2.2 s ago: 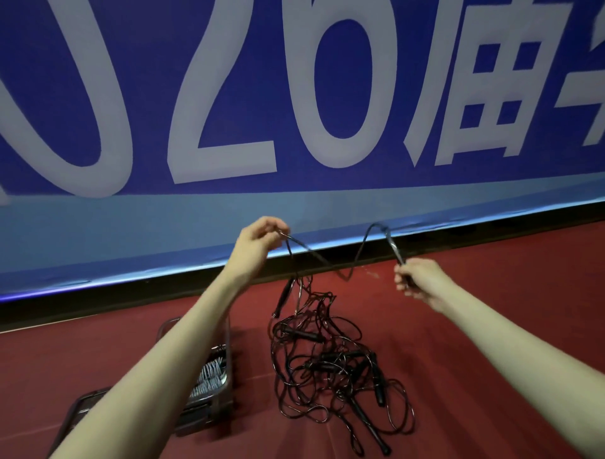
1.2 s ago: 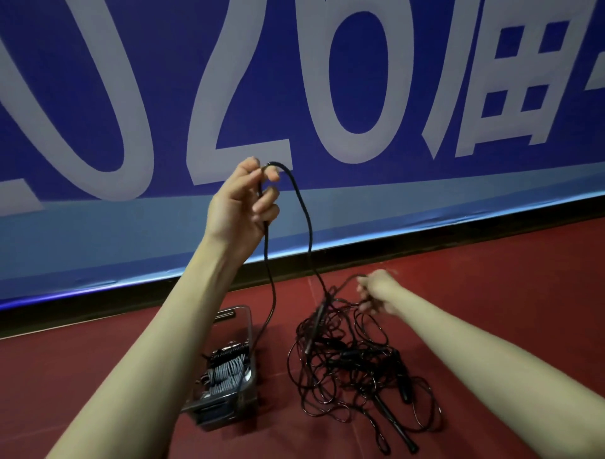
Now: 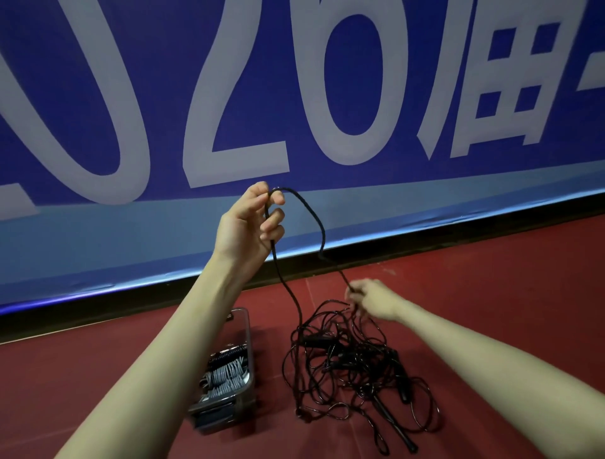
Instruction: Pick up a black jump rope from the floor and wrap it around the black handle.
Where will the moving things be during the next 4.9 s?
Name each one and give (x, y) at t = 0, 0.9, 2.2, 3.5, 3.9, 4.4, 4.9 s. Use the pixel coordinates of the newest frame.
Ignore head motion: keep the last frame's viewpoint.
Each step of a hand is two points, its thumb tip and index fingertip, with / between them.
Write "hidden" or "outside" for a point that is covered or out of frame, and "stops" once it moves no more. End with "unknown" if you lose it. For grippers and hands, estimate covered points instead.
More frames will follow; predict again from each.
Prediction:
black jump rope: (320, 251) (330, 244) (335, 270) (338, 237) (330, 238) (328, 250) (333, 241)
left hand: (271, 201)/(267, 196) (338, 278)/(342, 276) (312, 230)/(305, 237) (325, 239)/(328, 253) (279, 206)/(285, 218) (258, 246)/(269, 254) (321, 243)/(322, 251)
right hand: (351, 295)/(348, 303) (339, 154)/(323, 155) (319, 276)/(313, 272) (343, 238)/(355, 249) (353, 277)/(360, 283) (373, 247)/(383, 254) (342, 246)/(342, 257)

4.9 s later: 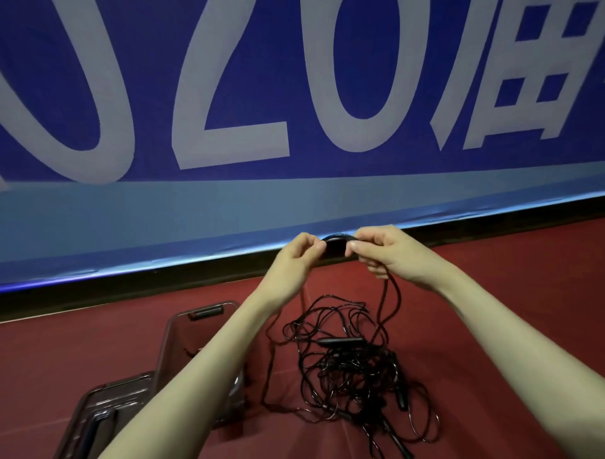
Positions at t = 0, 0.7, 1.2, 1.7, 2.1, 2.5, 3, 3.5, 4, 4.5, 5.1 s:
black jump rope: (338, 239) (326, 233) (331, 251) (318, 241) (335, 242) (356, 280) (342, 272) (358, 253) (379, 261) (358, 280) (320, 303)
left hand: (324, 241)/(326, 250) (252, 264)/(261, 269) (311, 246)/(304, 264) (248, 186)/(249, 200) (254, 274)/(261, 274) (330, 288)/(331, 258) (291, 242)/(293, 260) (319, 282)/(314, 300) (353, 351)/(343, 368) (312, 292)/(303, 297) (316, 277)/(293, 298)
right hand: (348, 245)/(349, 258) (374, 258)/(376, 271) (344, 265)/(349, 276) (364, 318)/(371, 328) (374, 260)/(383, 277) (337, 272)/(356, 290) (349, 315)/(362, 324) (351, 262)/(355, 277) (367, 247)/(369, 258) (346, 298)/(351, 300) (322, 328)/(325, 332)

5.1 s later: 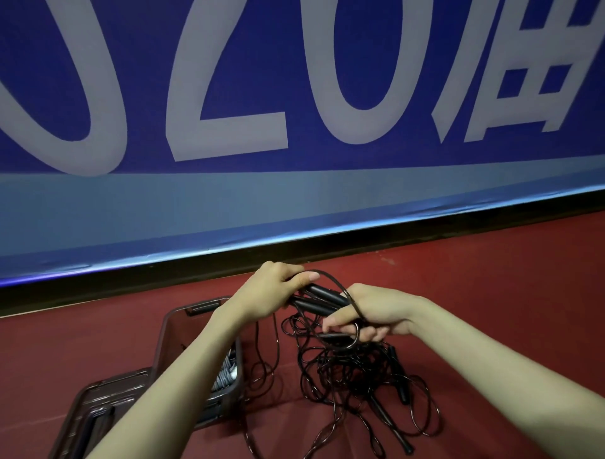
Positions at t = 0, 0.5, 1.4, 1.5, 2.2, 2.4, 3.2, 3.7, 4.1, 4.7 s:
black jump rope: (321, 299) (314, 281) (317, 274) (320, 273) (320, 269) (320, 271) (324, 263) (343, 259) (327, 288) (317, 275)
left hand: (318, 272)/(294, 293) (302, 257)/(285, 288) (304, 247)/(292, 282) (300, 244)/(289, 280) (291, 234)/(278, 275) (293, 236)/(285, 276) (307, 283)/(303, 303) (375, 312)/(351, 312) (328, 260)/(322, 259) (321, 269)/(318, 283)
right hand: (324, 325)/(327, 329) (334, 270)/(307, 269) (333, 251)/(328, 262) (340, 252)/(332, 252) (342, 256)/(338, 267) (344, 256)/(342, 267) (346, 241)/(353, 253) (363, 236)/(369, 251) (347, 263)/(352, 279) (338, 263)/(349, 266)

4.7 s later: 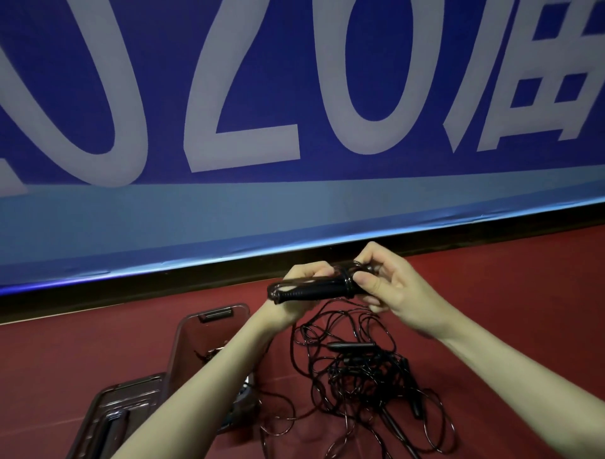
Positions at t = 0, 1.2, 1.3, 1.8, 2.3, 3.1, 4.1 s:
black jump rope: (329, 286) (349, 285) (350, 292) (353, 289) (347, 299) (364, 246) (354, 294)
left hand: (332, 279)/(329, 294) (359, 287)/(342, 269) (357, 295)/(346, 294) (373, 291)/(338, 306) (363, 269)/(347, 307) (371, 299)/(370, 318) (342, 275)/(337, 294)
right hand: (349, 274)/(360, 277) (356, 275)/(366, 278) (356, 280)/(363, 283) (363, 267)/(380, 285) (364, 255)/(381, 285) (389, 221)/(396, 255) (367, 266)/(381, 287)

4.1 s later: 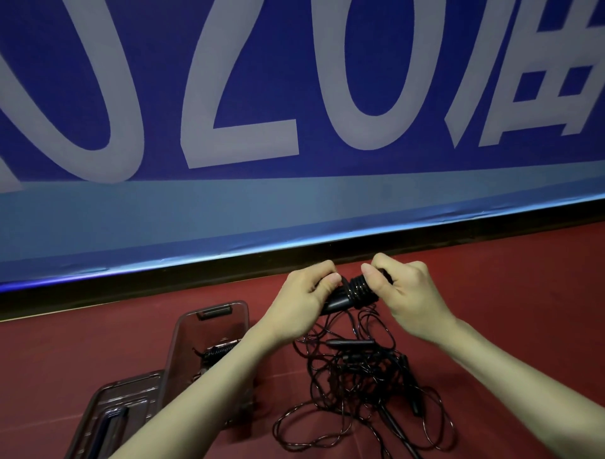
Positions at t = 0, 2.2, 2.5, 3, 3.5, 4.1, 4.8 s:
black jump rope: (352, 292) (342, 231) (356, 173) (397, 38) outside (362, 11) (358, 103)
left hand: (340, 273)/(335, 292) (328, 244)/(336, 252) (330, 186)/(345, 205) (355, 115)/(376, 134) (347, 78)/(344, 99) (348, 85)/(360, 116) (340, 61)/(319, 96)
right hand: (365, 264)/(379, 286) (372, 193)/(384, 228) (402, 135)/(396, 175) outside/(459, 44) outside outside/(402, 18) (387, 58)/(400, 87)

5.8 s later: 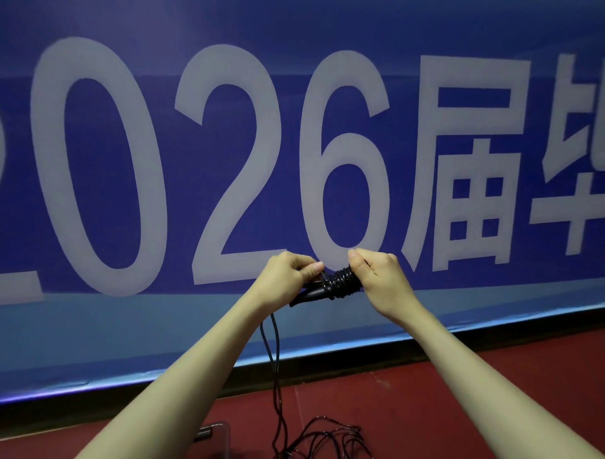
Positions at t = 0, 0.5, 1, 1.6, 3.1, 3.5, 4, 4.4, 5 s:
black jump rope: (333, 286) (351, 293) (353, 292) (393, 261) (358, 278) (383, 257) (367, 278) (365, 295) (362, 307)
left hand: (323, 262)/(322, 283) (343, 275)/(338, 294) (348, 282)/(348, 295) (374, 326)/(380, 343) (338, 275)/(339, 281) (363, 289)/(364, 306) (353, 280)/(346, 279) (363, 302)/(336, 288) (361, 306)/(337, 320)
right hand: (349, 250)/(366, 278) (364, 253)/(382, 281) (372, 249)/(384, 281) (430, 252)/(423, 276) (380, 239)/(380, 268) (416, 245)/(414, 265) (393, 247)/(395, 274) (374, 258)/(391, 286) (367, 261)/(387, 288)

